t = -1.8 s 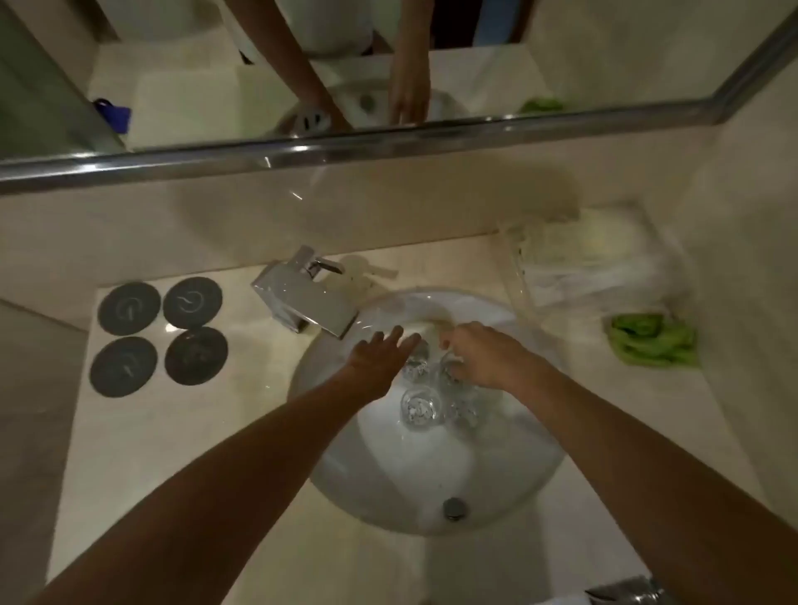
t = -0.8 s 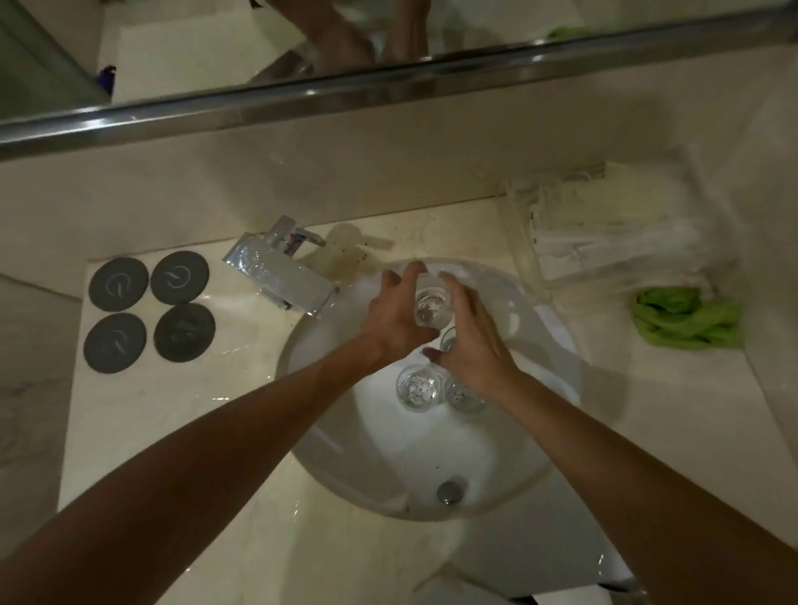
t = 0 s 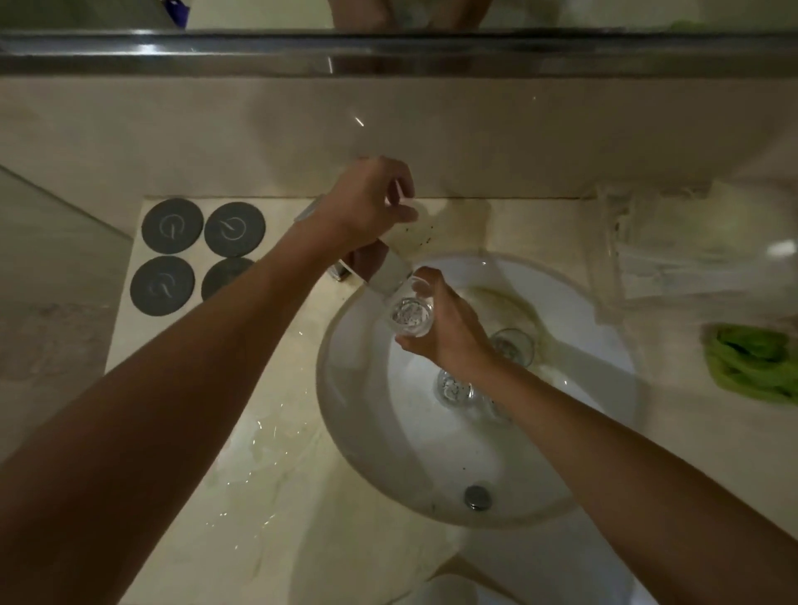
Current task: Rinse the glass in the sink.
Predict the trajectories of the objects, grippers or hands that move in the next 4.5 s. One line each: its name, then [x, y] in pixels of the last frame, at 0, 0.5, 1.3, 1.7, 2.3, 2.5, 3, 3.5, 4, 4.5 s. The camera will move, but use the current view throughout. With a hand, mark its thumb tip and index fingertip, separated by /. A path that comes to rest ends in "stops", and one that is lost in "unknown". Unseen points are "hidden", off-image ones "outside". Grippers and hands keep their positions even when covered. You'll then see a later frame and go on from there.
clear drinking glass: [410, 311] [412, 303] [410, 313] [405, 311] [412, 307] [410, 304] [411, 314] [407, 322] [399, 334] [403, 326]
left hand: [413, 212]/[405, 195] [394, 189]/[396, 190] [354, 319]/[359, 326] [351, 318]/[361, 322] [356, 307]/[367, 314] [355, 306]/[367, 310] [365, 305]/[377, 312] [361, 299]/[374, 303] [378, 321]/[383, 305] [421, 369]/[443, 341]
right hand: [397, 339]/[416, 278] [392, 333]/[418, 273] [381, 341]/[417, 287] [376, 341]/[415, 289] [383, 335]/[425, 282] [385, 333]/[424, 278] [389, 345]/[419, 284] [375, 332]/[414, 304] [373, 354]/[406, 318] [419, 360]/[411, 298]

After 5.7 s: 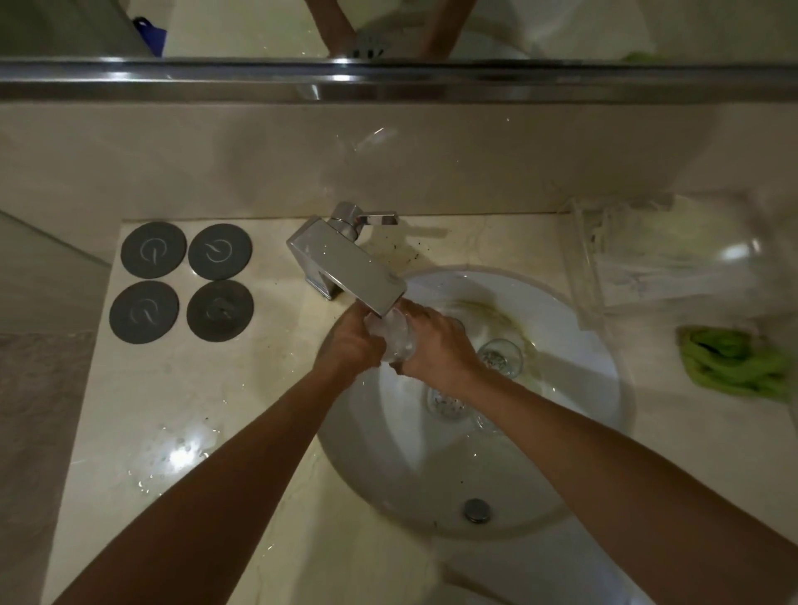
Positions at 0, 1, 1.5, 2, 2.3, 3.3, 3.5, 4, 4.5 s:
clear drinking glass: [391, 334] [397, 333] [396, 339] [400, 331] [400, 343] [389, 339] [400, 349] [394, 361] [402, 332]
left hand: [383, 335]/[390, 312] [381, 344]/[397, 321] [387, 345]/[398, 325] [386, 336]/[394, 329] [387, 317]/[388, 313] [376, 338]/[387, 319] [377, 324]/[385, 325] [386, 330]/[375, 326] [401, 320]/[405, 323]
right hand: [390, 363]/[394, 301] [383, 342]/[376, 343] [407, 331]/[399, 347] [398, 325]/[393, 320] [398, 326]/[391, 326] [392, 329]/[399, 331] [388, 334]/[389, 338] [392, 346]/[388, 355] [408, 329]/[394, 329]

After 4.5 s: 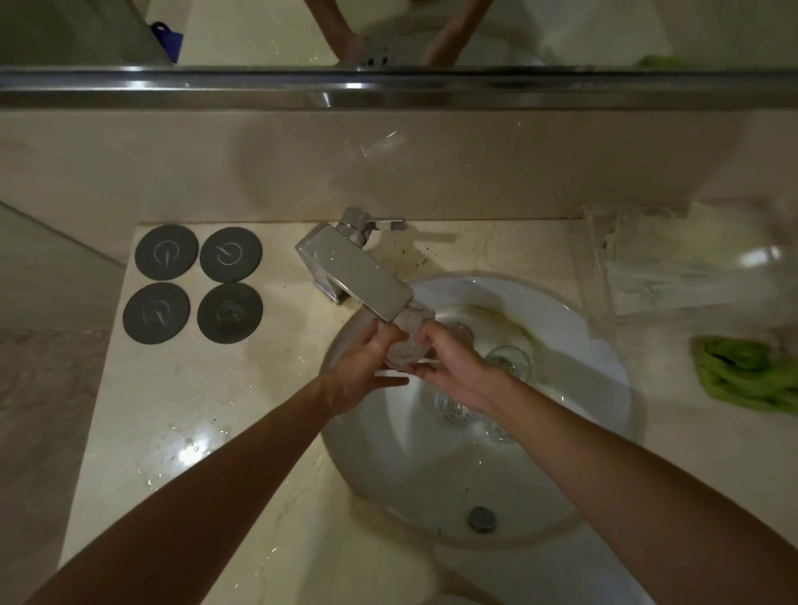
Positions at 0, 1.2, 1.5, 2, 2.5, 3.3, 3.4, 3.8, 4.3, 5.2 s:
clear drinking glass: [409, 338] [401, 345] [392, 332] [399, 335] [398, 336] [397, 339] [398, 339] [405, 358] [392, 341] [395, 340]
left hand: [408, 327]/[412, 329] [390, 309]/[404, 335] [416, 334]/[393, 304] [424, 347]/[398, 302] [429, 355]/[396, 317] [379, 312]/[388, 325] [386, 312]/[393, 325] [392, 328]/[388, 352] [386, 309]/[415, 339] [386, 318]/[412, 339]
right hand: [415, 335]/[401, 335] [388, 339]/[405, 311] [426, 303]/[387, 345] [430, 305]/[399, 335] [424, 306]/[406, 343] [408, 300]/[407, 310] [407, 303]/[405, 310] [394, 363]/[403, 344] [384, 321]/[407, 325] [394, 324]/[401, 326]

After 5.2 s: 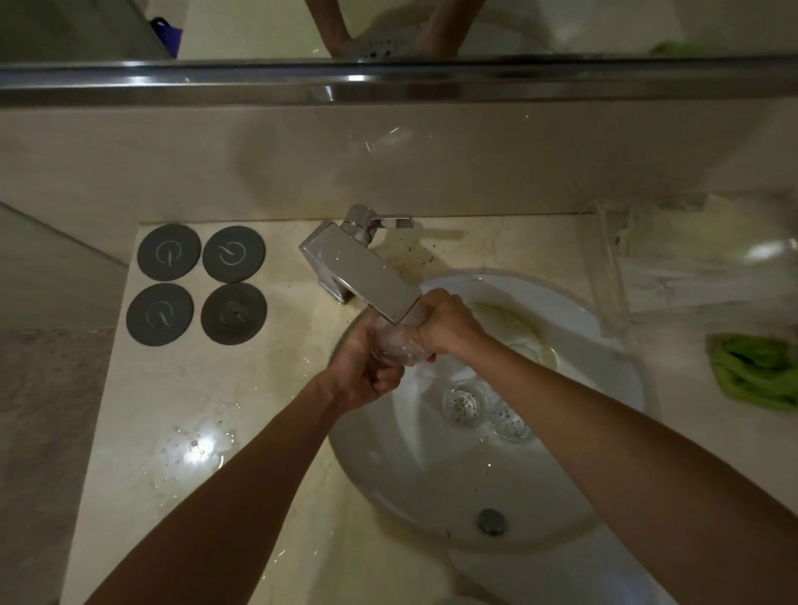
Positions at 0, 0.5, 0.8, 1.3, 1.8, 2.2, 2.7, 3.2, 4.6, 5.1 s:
left hand: [392, 317]/[419, 339] [390, 325]/[404, 358] [382, 320]/[383, 350] [384, 319]/[404, 352] [395, 336]/[405, 365] [382, 299]/[402, 324] [385, 301]/[391, 340] [405, 317]/[405, 315] [353, 336]/[368, 343] [401, 238]/[400, 216]
right hand: [400, 323]/[408, 325] [392, 327]/[403, 303] [412, 371]/[410, 367] [403, 330]/[409, 346] [388, 333]/[401, 329] [410, 345]/[412, 358] [414, 343]/[401, 338] [401, 369]/[402, 310] [384, 373]/[397, 323] [377, 359]/[401, 318]

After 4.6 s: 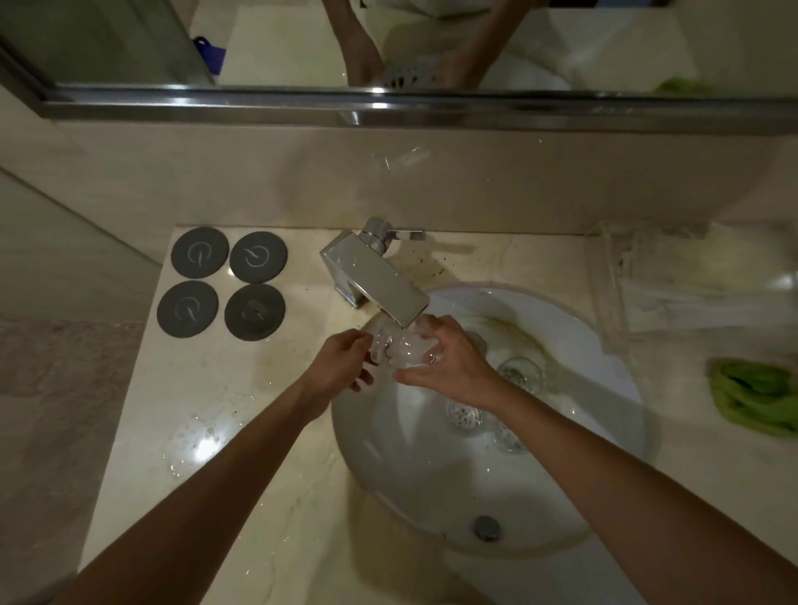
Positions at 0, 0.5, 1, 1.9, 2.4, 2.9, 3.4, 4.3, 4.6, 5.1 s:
clear drinking glass: [408, 346] [401, 338] [411, 337] [299, 377] [267, 368] stops
clear drinking glass: [465, 415] [465, 415] [465, 415] [465, 415] [465, 415] [465, 415] [467, 413] [420, 344] [427, 335] [422, 341]
left hand: [363, 338]/[377, 346] [413, 249]/[413, 228] [422, 246]/[421, 205] [279, 306]/[288, 278] [232, 354]/[240, 334] [403, 406]/[408, 393] [425, 415]/[425, 400] [403, 341]/[410, 342] [426, 374]/[417, 323] [420, 374]/[418, 340]
right hand: [391, 374]/[405, 329] [385, 361]/[410, 324] [389, 359]/[420, 321] [286, 379]/[316, 352] [264, 406]/[281, 329] [435, 439]/[444, 391] [471, 435]/[455, 383] [398, 374]/[420, 319] [407, 365]/[426, 311] [407, 374]/[422, 316]

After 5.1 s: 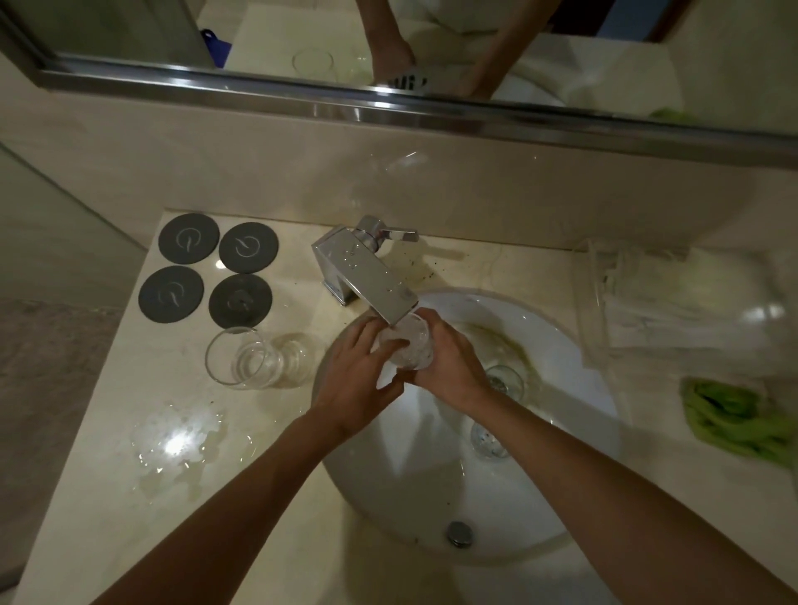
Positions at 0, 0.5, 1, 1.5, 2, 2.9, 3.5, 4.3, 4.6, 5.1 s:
clear drinking glass: [408, 342] [404, 331] [404, 337] [401, 366] [403, 348] [401, 335] [415, 346] [410, 337] stops
left hand: [404, 375]/[404, 341] [389, 347]/[372, 314] [365, 328]/[374, 327] [384, 332]/[396, 341] [363, 349]/[375, 348] [371, 337]/[388, 307] [400, 337]/[399, 335] [412, 361]/[419, 366] [387, 328]/[387, 322] [417, 381]/[434, 361]
right hand: [391, 375]/[410, 318] [382, 361]/[411, 304] [383, 367]/[412, 315] [404, 349]/[394, 365] [377, 369]/[407, 328] [388, 361]/[410, 294] [420, 366]/[420, 310] [399, 364]/[413, 310] [406, 375]/[410, 321] [404, 355]/[407, 344]

